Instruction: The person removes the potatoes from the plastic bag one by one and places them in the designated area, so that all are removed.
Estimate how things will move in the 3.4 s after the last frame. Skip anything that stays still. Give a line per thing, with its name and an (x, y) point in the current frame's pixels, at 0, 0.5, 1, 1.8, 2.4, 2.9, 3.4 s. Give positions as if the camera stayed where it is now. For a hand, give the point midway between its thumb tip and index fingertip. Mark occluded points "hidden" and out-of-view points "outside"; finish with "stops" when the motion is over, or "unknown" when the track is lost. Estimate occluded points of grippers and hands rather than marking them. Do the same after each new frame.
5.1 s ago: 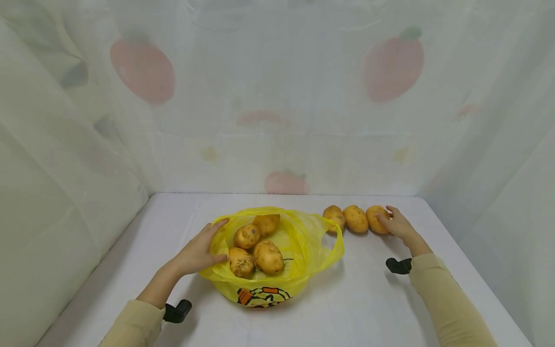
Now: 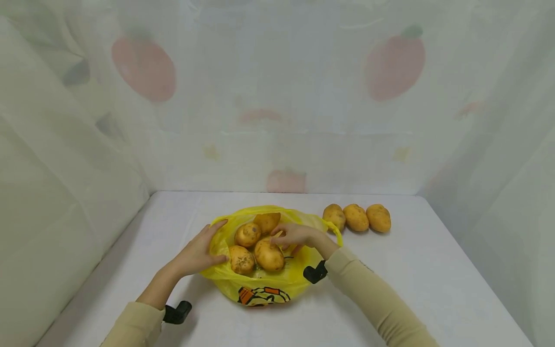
right hand: (264, 240) (261, 245) (260, 247) (260, 249) (259, 250) (262, 242) unknown

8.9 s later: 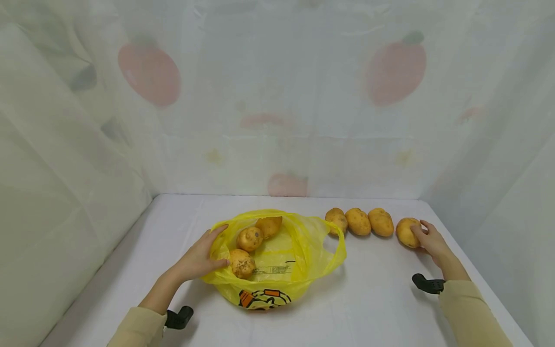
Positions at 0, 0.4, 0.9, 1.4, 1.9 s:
right hand: (414, 223) (418, 222) (419, 218) (409, 207) unknown

